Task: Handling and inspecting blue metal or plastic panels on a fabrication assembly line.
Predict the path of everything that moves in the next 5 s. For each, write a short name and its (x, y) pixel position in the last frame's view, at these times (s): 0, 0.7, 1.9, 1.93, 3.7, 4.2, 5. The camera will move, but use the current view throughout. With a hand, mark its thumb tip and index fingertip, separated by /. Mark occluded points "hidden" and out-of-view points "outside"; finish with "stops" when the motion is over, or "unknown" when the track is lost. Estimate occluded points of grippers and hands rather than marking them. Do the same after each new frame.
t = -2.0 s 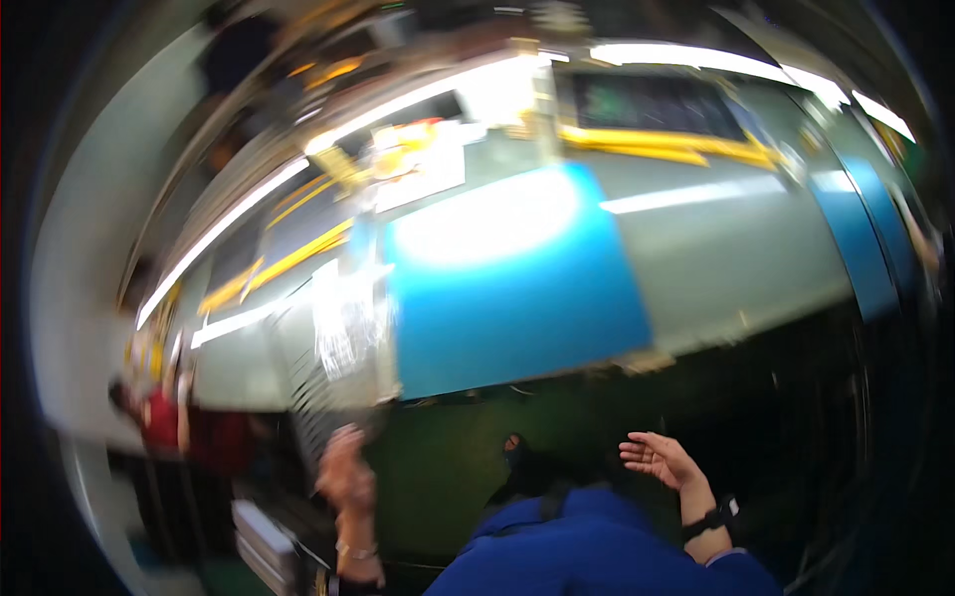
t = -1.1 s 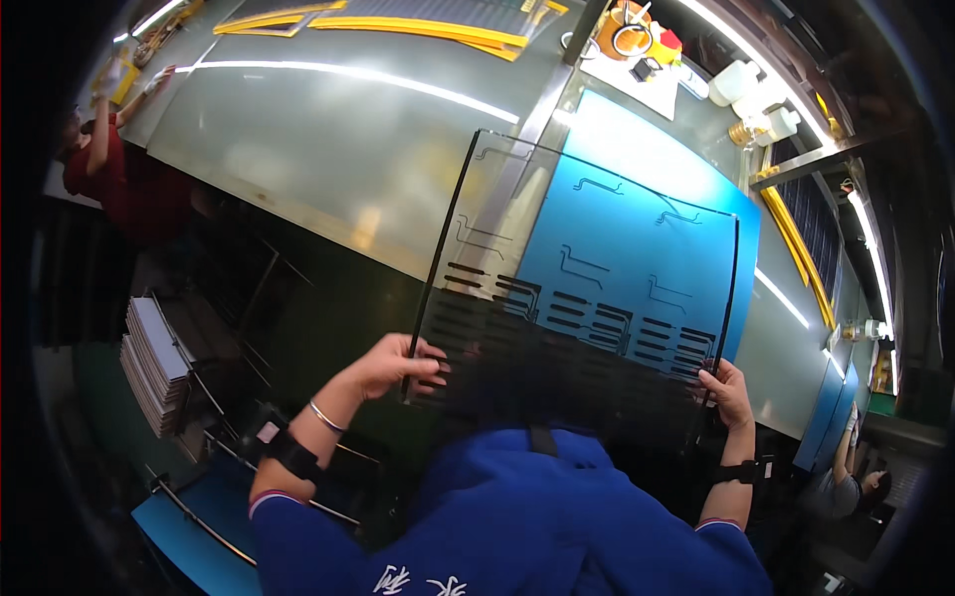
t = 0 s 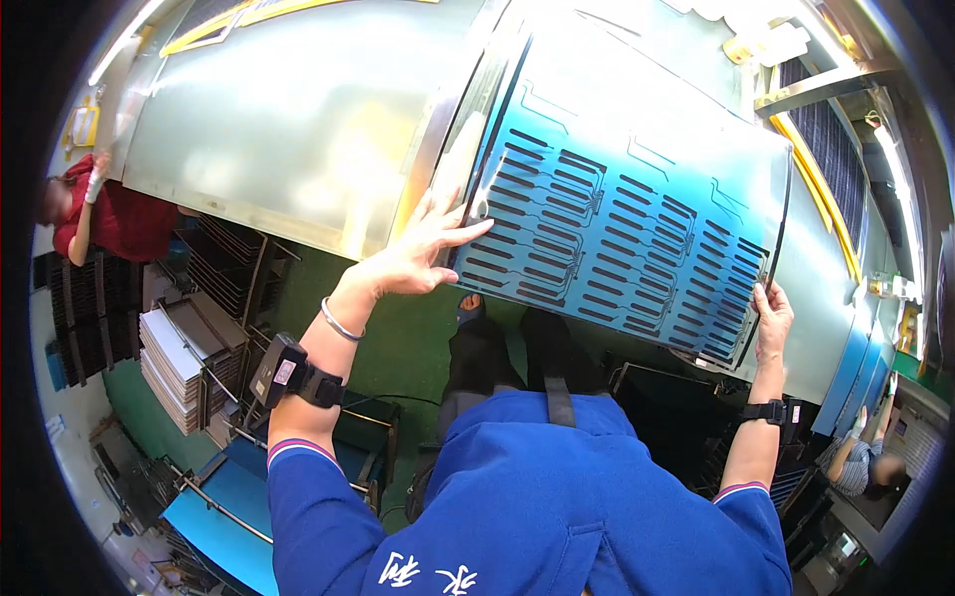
clear sheet with black printed pattern: (630, 197) (632, 196) (630, 193) (630, 194) (630, 179) stops
left hand: (454, 280)/(494, 223) (454, 281)/(497, 226) (453, 280)/(489, 231) (453, 280)/(489, 231) (427, 290)/(452, 250) (427, 290)/(453, 251) (440, 284)/(454, 238)
right hand: (759, 287)/(761, 278) (761, 292)/(763, 281) (761, 288)/(763, 278) (761, 288)/(764, 278) (750, 154)/(752, 141) (752, 155)/(753, 141) (740, 150)/(752, 138)

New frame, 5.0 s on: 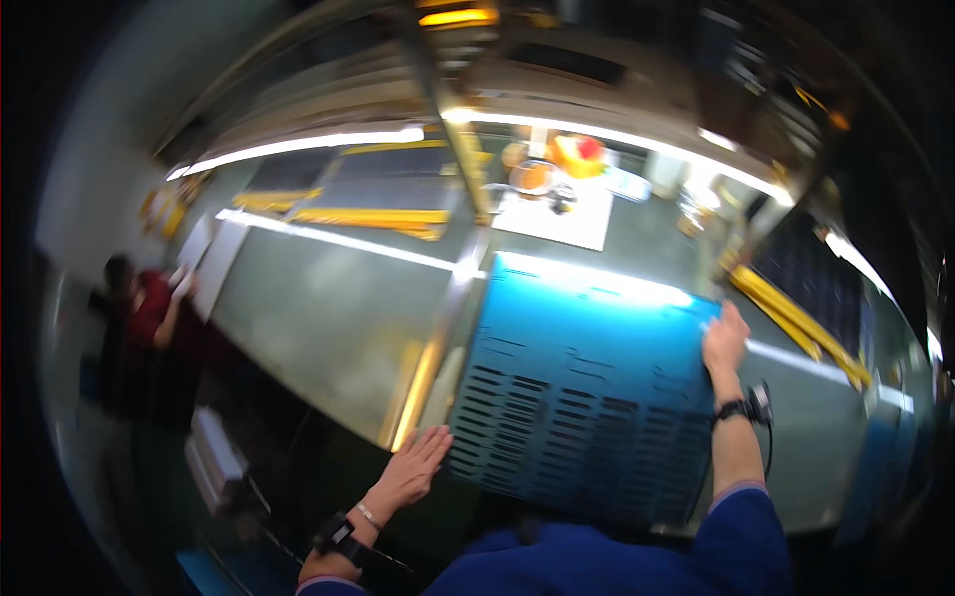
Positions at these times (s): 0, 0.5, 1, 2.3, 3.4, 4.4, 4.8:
clear sheet with black printed pattern: (589, 384) (570, 383) (601, 384) (601, 384) (601, 384) (576, 420) (553, 396)
plain blue panel: (589, 381) (589, 381) (589, 381) (589, 381) (589, 381) (576, 417) (554, 392)
left hand: (438, 468)/(449, 438) (473, 457)/(460, 439) (545, 326)/(535, 296) (520, 282)/(511, 264) (515, 320)/(488, 288) (469, 494)/(469, 491) (465, 475)/(473, 468)
right hand: (713, 321)/(725, 303) (727, 318)/(737, 303) (722, 324)/(734, 307) (681, 535)/(721, 484) (727, 383)/(742, 365) (640, 527)/(660, 510) (598, 502)/(596, 500)

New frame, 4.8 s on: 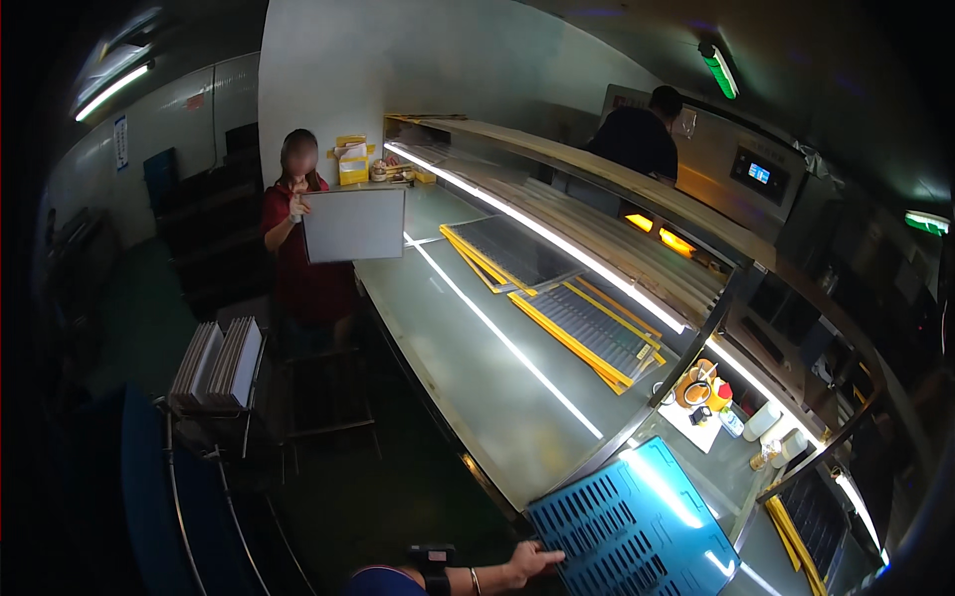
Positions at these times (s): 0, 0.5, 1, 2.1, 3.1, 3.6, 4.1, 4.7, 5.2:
clear sheet with black printed pattern: (634, 529) (560, 479) (555, 477) (610, 452) (916, 434) (911, 423) (911, 423) hidden hidden
plain blue panel: (637, 526) (564, 478) (558, 476) (610, 452) (916, 434) (911, 423) (911, 423) hidden hidden
blue panel with black slot pattern: hidden hidden hidden hidden (885, 483) (872, 480) (800, 592) (662, 569) (543, 460)
left hand: (562, 553)/(561, 553) (509, 541)/(512, 541) (503, 520)/(507, 518) (610, 479)/(612, 449) (597, 501)/(594, 488) (600, 520)/(593, 509) (656, 568)/(651, 564) (579, 571)/(587, 568) (433, 426)/(444, 423)
right hand: outside (580, 592)/(574, 589) (592, 578)/(608, 559) (659, 527)/(660, 516) (904, 444)/(907, 445) (863, 497)/(861, 497) outside outside outside

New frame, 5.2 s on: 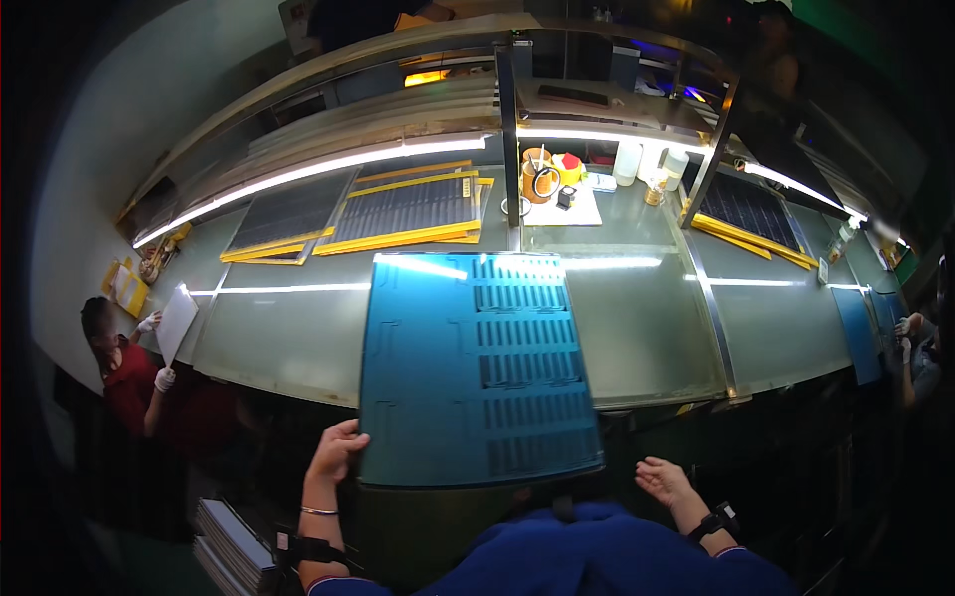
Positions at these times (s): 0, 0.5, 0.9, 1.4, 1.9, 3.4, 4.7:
blue panel with black slot pattern: (475, 365) (426, 367) (422, 358) stops
plain blue panel: hidden hidden hidden hidden outside (825, 435) (617, 334)
left hand: (368, 437)/(373, 424) (420, 433)/(397, 410) (517, 468)/(524, 442) (513, 469)/(518, 427) (640, 391)/(634, 370) (655, 438)/(660, 424) (511, 473)/(509, 468)
right hand: (642, 467)/(645, 458) (616, 442)/(616, 432) (631, 377)/(629, 366) (699, 473)/(703, 466) (752, 508)/(755, 508) (855, 463)/(851, 466) (667, 405)/(655, 408)

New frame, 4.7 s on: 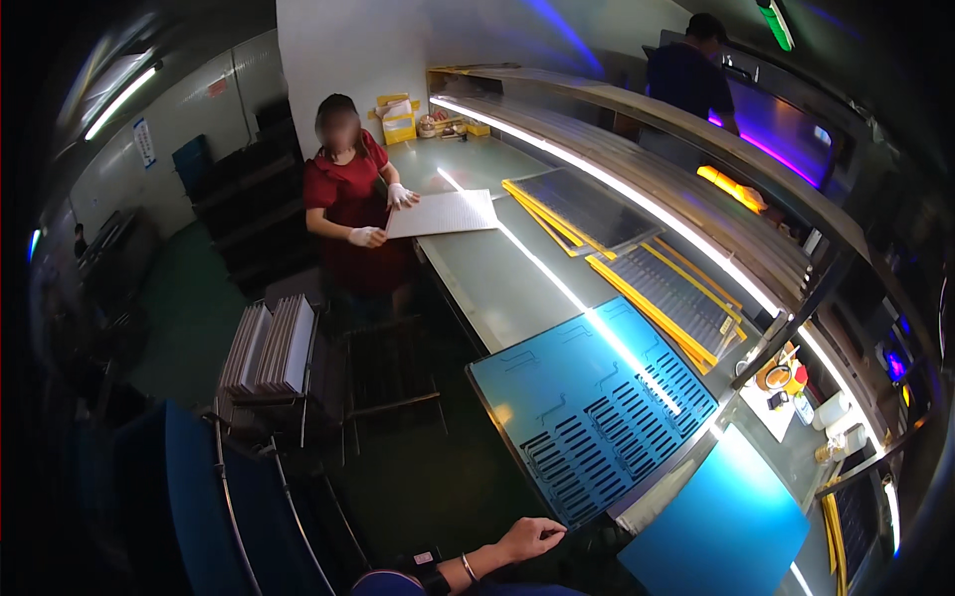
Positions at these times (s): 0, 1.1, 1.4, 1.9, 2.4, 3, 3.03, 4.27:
plain blue panel: (719, 524) (724, 533) (726, 530) (729, 529) (723, 534) (733, 542) (735, 541) (772, 548)
left hand: (562, 536)/(563, 531) (544, 560)/(540, 552) (542, 562)/(535, 555) (562, 575)/(556, 567) (593, 582)/(587, 571) (614, 546)/(609, 549) (612, 544)/(607, 548) outside

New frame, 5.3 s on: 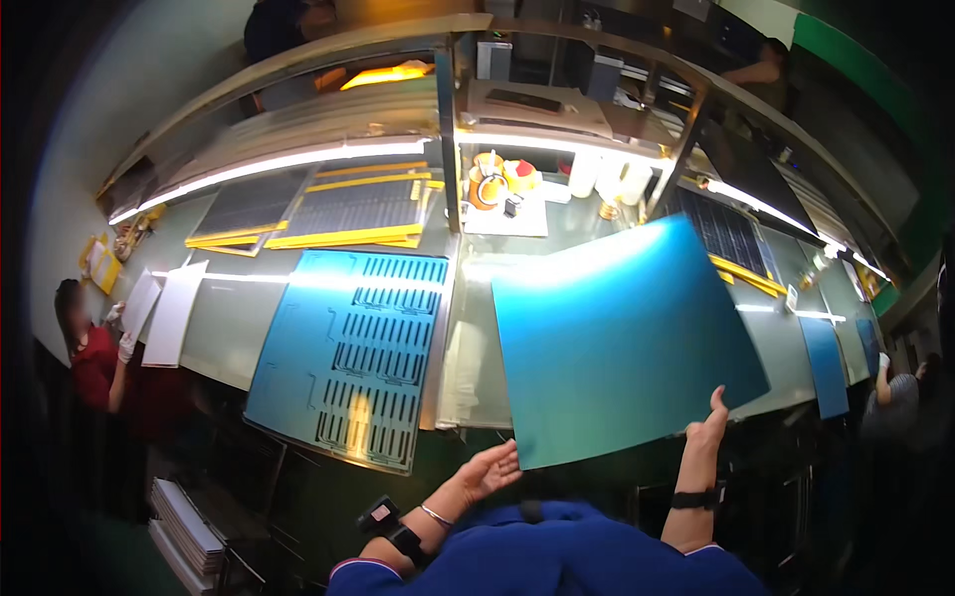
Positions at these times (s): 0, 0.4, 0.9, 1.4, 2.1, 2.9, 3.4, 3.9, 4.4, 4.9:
plain blue panel: (619, 346) (592, 354) (575, 345) (575, 345) (581, 343) (646, 329) (578, 312) (578, 330) stops
left hand: (508, 442)/(520, 445) (501, 442)/(501, 441) (437, 468)/(421, 443) (409, 480)/(390, 441) (518, 431)/(522, 436) (525, 394)/(512, 375) (490, 375)/(494, 384) (486, 359)/(486, 377) (432, 439)/(412, 416) (418, 477)/(406, 447)
right hand: (721, 386)/(708, 382) (674, 411)/(665, 412) (660, 433)/(673, 426) (557, 421)/(562, 409) (596, 453)/(604, 422) (758, 287)/(761, 261) (602, 230)/(601, 198) (644, 395)/(657, 363) (622, 386)/(632, 360) (428, 420)/(414, 406)

